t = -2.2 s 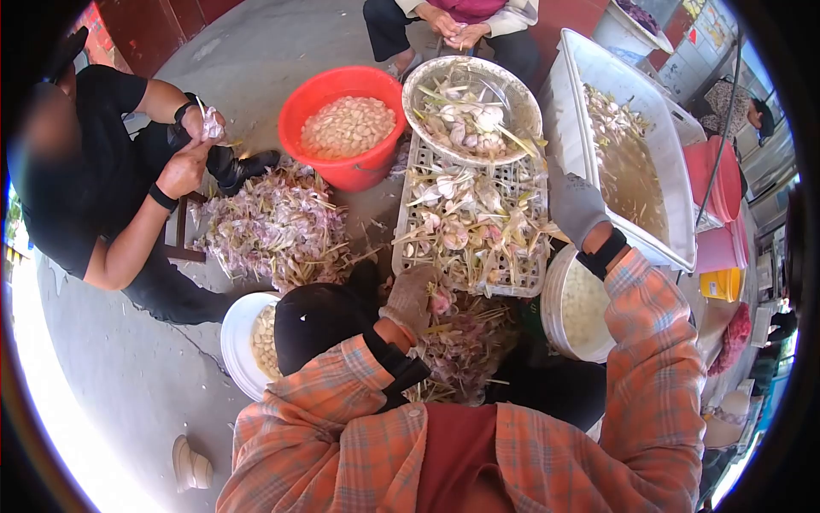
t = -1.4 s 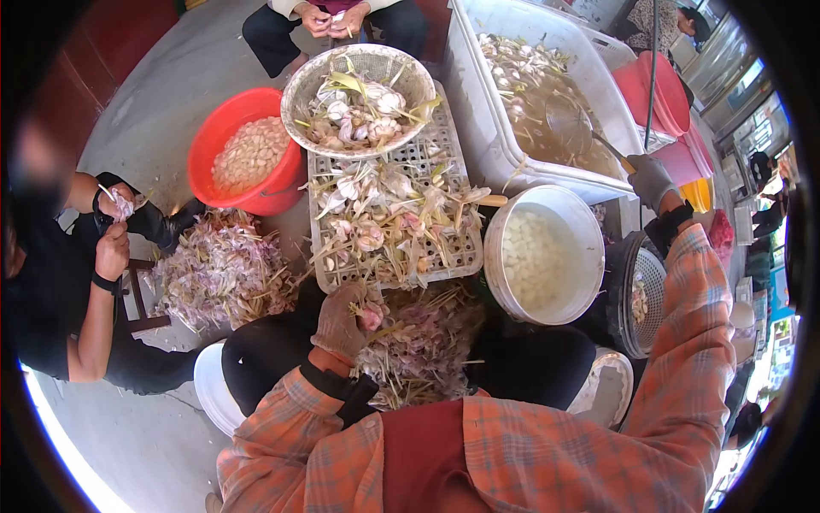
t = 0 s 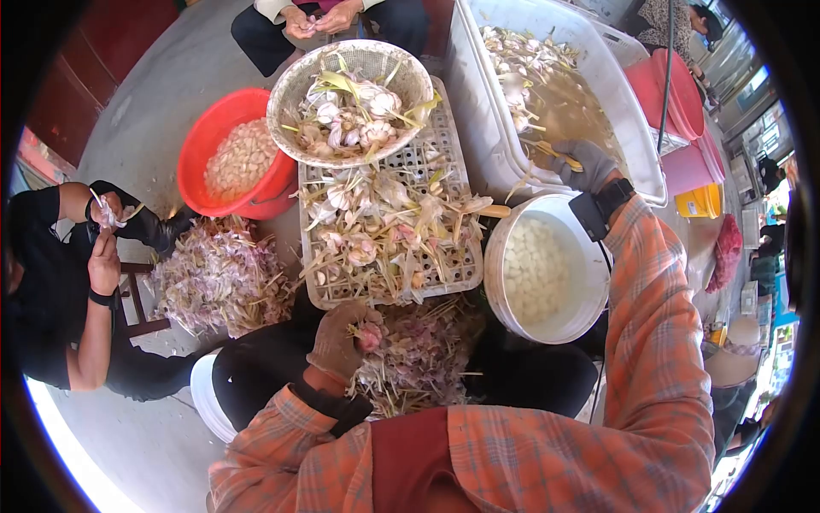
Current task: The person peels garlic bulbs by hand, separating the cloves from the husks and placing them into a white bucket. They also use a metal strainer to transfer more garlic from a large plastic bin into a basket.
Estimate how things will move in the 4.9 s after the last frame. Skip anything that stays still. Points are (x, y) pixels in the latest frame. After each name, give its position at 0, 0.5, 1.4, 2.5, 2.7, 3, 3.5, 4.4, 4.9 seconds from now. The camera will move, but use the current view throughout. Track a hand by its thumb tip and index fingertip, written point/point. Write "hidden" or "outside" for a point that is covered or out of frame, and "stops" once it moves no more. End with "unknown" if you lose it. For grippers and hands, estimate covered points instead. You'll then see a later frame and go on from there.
metal wire strainer with yellow handle: (541, 147) (555, 145) (585, 132) (352, 89) (363, 62) (494, 30) (606, 166) (561, 165) (558, 164)
partly peeled pink garlic bulb: (368, 336) (364, 337) (357, 344) (355, 347) (353, 357) (350, 356) (361, 345) (372, 339) (372, 339)
scoop of wet garlic bulbs: hidden (521, 103) (544, 87) (358, 96) (361, 103) stops
left hand: (370, 339)/(369, 323) (369, 335)/(369, 325) (359, 330)/(363, 327) (350, 339)/(349, 331) (354, 343)/(356, 335) (351, 347)/(352, 341) (357, 340)/(363, 334) (373, 341)/(372, 328) (375, 341)/(372, 328)
right hand: (555, 142)/(553, 150) (588, 159)/(579, 164) (659, 180)/(636, 172) (449, 149)/(427, 106) (483, 147)/(459, 99) (593, 160)/(589, 111) (644, 187)/(647, 186) (584, 165)/(581, 171) (599, 175)/(590, 177)

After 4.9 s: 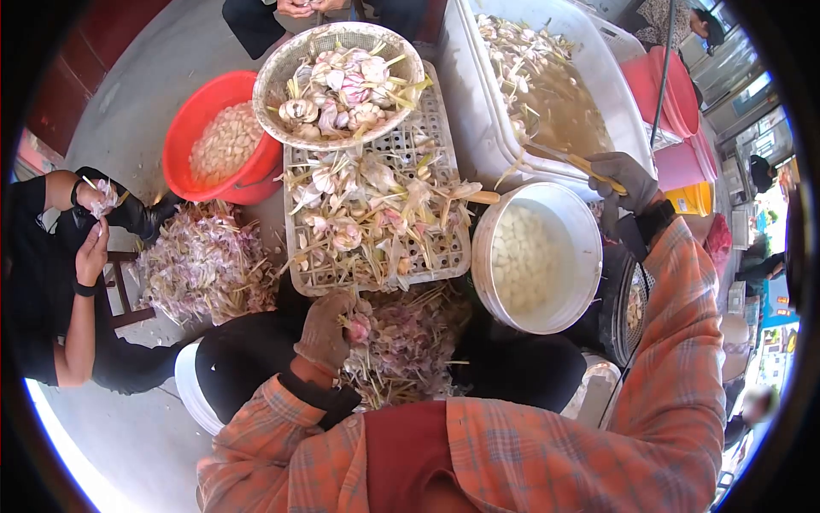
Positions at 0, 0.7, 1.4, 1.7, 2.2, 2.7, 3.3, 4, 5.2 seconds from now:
metal wire strainer with yellow handle: (551, 151) (547, 135) (574, 120) (589, 114) (624, 94) (611, 48) (319, 107) (332, 58) (637, 145)
partly peeled pink garlic bulb: (356, 327) (353, 325) (348, 331) (343, 338) (344, 340) (346, 342) (347, 345) (345, 346) (353, 328)
scoop of wet garlic bulbs: hidden (517, 95) (538, 79) (550, 66) (574, 39) outside (339, 65) (343, 80) (343, 80)
left hand: (359, 329)/(357, 315) (359, 327)/(356, 312) (352, 329)/(351, 318) (343, 316)/(348, 321) (339, 311)/(348, 323) (341, 313)/(347, 323) (337, 316)/(348, 326) (342, 331)/(345, 328) (353, 305)/(364, 316)
right hand: (593, 165)/(584, 166) (593, 160)/(582, 157) (648, 173)/(628, 163) (681, 188)/(659, 172) (722, 195)/(703, 180) (762, 213)/(734, 183) (419, 111)/(408, 111) (490, 137)/(462, 96) (657, 177)/(656, 176)

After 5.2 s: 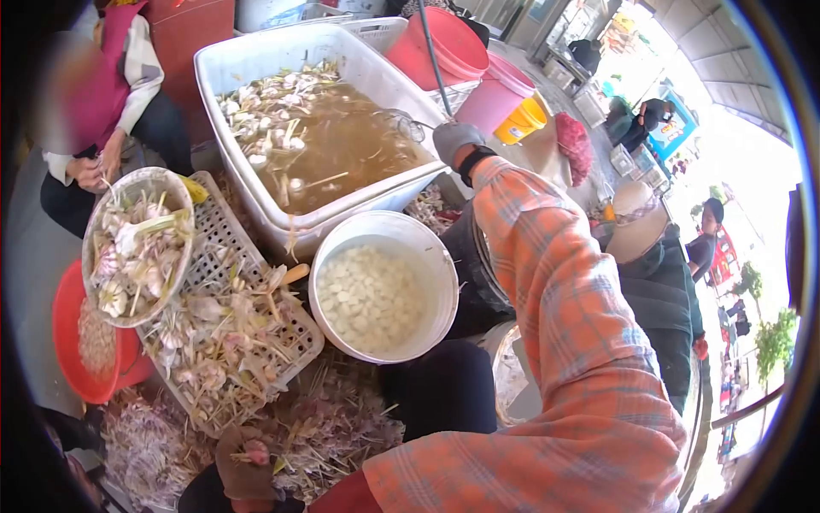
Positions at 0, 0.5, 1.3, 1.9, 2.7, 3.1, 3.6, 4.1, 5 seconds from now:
metal wire strainer with yellow handle: (410, 126) (391, 152) (372, 173) (331, 189) (310, 195) (296, 207) (310, 193) (315, 185) (323, 193)
scoop of wet garlic bulbs: hidden hidden hidden hidden hidden hidden hidden (280, 160) (258, 168)
left hand: (241, 435)/(257, 438) (238, 429)/(250, 433) (259, 442)/(252, 433) (260, 444)/(248, 434) (265, 442)/(250, 439) (261, 443)/(255, 436) (265, 455)/(253, 445) (253, 451)/(251, 443) (229, 444)/(242, 447)
right hand: (445, 141)/(446, 140) (407, 146)/(407, 145) (388, 166)/(393, 170) (370, 167)/(368, 169) (380, 185)/(376, 186) (337, 197)/(341, 197) (362, 192)/(352, 179) (384, 196)/(372, 179) (478, 232)/(446, 198)

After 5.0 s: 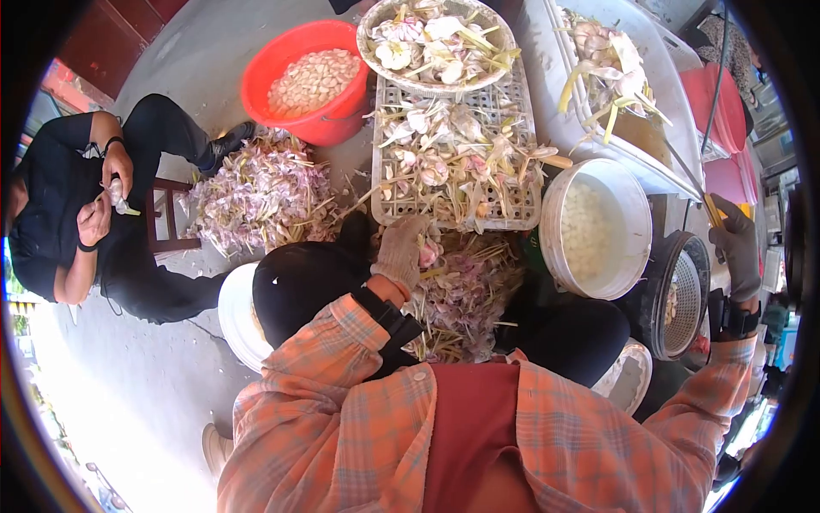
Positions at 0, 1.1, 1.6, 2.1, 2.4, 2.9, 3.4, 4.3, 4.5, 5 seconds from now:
metal wire strainer with yellow handle: (647, 128) (509, 162) (488, 161) (667, 95) (675, 132) (635, 114) (628, 124) (615, 113) (613, 106) (621, 107)
partly peeled pink garlic bulb: (428, 251) (432, 248) (434, 253) (439, 254) (446, 252) (449, 244) (449, 253) (453, 254) (451, 255) (446, 258)
scoop of wet garlic bulbs: (612, 74) (488, 131) stops
left hand: (424, 224)/(434, 236) (432, 223)/(437, 231) (434, 222)/(440, 232) (442, 223)/(448, 232) (448, 220)/(454, 227) (451, 226)/(458, 229) (453, 240)/(458, 237) (456, 239)/(465, 236) (452, 232)/(463, 233) (449, 231)/(458, 238)
right hand: (714, 235)/(709, 200) (614, 225)/(593, 212) (608, 232)/(586, 206) (707, 207)/(706, 173) (709, 184)/(710, 175) (647, 127)/(648, 125) (652, 145)/(654, 148) (624, 124)/(623, 126) (629, 115)/(627, 116) (654, 134)/(649, 137)

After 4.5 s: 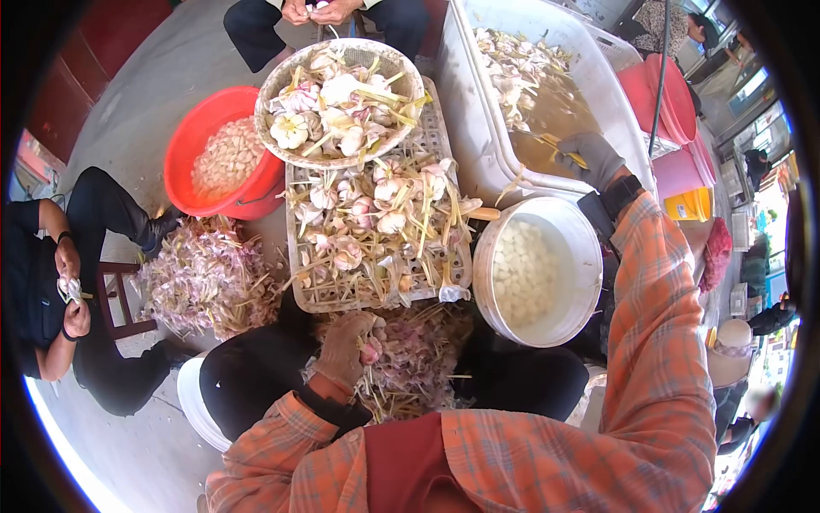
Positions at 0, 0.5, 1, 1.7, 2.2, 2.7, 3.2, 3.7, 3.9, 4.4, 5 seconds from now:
metal wire strainer with yellow handle: (541, 140) (548, 143) (562, 147) (551, 211) (485, 265) (582, 201) (507, 270) (336, 351) (321, 310) (357, 260) (488, 162)
partly peeled pink garlic bulb: (370, 349) (366, 352) (363, 350) (342, 338) (338, 330) (341, 335) (340, 338) (311, 331) (315, 327) (318, 314) (322, 298)
scoop of wet garlic bulbs: (512, 103) (522, 106) (537, 105) (505, 139) (437, 180) (520, 108) (440, 174) (300, 265) (349, 244) (357, 228) (357, 228)
left hand: (367, 326)/(380, 324) (364, 325)/(376, 328) (360, 320)/(370, 324) (327, 307)/(327, 300) (327, 304)/(320, 287) (328, 302)/(330, 298) (322, 303)/(329, 299) (282, 305)/(271, 283) (283, 296)/(277, 280) (319, 275)/(299, 254) (313, 263)/(309, 249)
right hand: (560, 147)/(558, 148) (590, 167)/(585, 170) (620, 198)/(611, 188) (665, 341)/(654, 290) (611, 412)/(603, 346) (678, 376)/(669, 313) (633, 454)/(632, 370) (517, 463)/(488, 409) (508, 410)/(462, 384) (532, 322)/(485, 322) (646, 318)/(596, 283)

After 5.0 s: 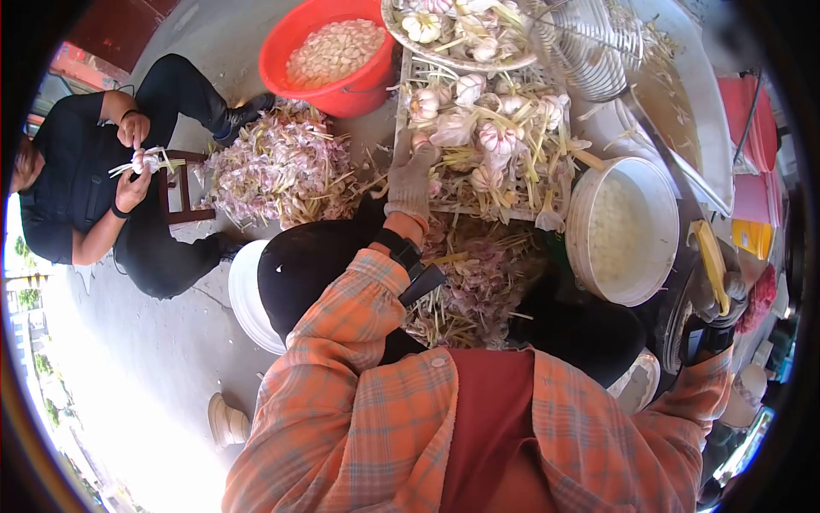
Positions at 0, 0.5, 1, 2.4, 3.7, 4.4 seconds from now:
metal wire strainer with yellow handle: (628, 96) (701, 126) (685, 119) (676, 158) (664, 125) (681, 112)
scoop of wet garlic bulbs: hidden hidden hidden hidden (644, 98) (660, 75)
right hand: (732, 277)/(695, 236) (732, 218)/(736, 192) (718, 148)/(717, 148) (712, 175)/(707, 166) (697, 168)/(696, 154) (721, 185)/(722, 170)

